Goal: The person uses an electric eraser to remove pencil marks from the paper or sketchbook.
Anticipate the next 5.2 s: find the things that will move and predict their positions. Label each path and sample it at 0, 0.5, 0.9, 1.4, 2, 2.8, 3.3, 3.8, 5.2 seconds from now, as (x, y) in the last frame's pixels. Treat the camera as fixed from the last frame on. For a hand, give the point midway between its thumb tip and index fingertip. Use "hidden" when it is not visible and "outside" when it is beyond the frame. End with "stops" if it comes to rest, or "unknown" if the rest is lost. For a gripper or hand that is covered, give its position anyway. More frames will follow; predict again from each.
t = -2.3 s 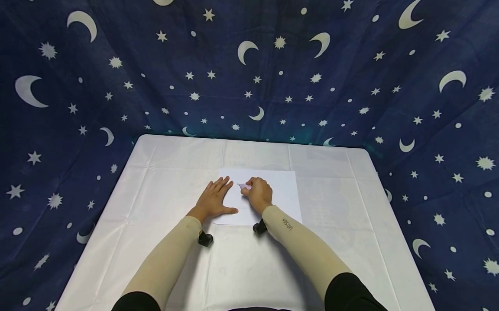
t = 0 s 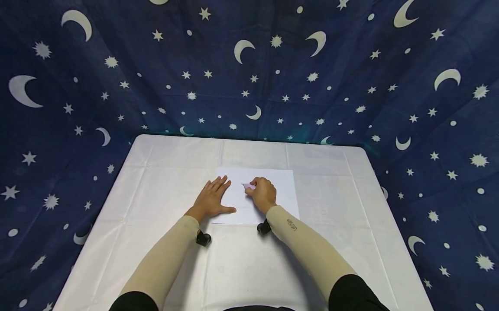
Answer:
pink electric eraser: (249, 187) (250, 187) (255, 187) (261, 187) (284, 188) (308, 190) stops
right hand: (250, 188) (250, 189) (255, 189) (261, 189) (284, 191) (309, 191) stops

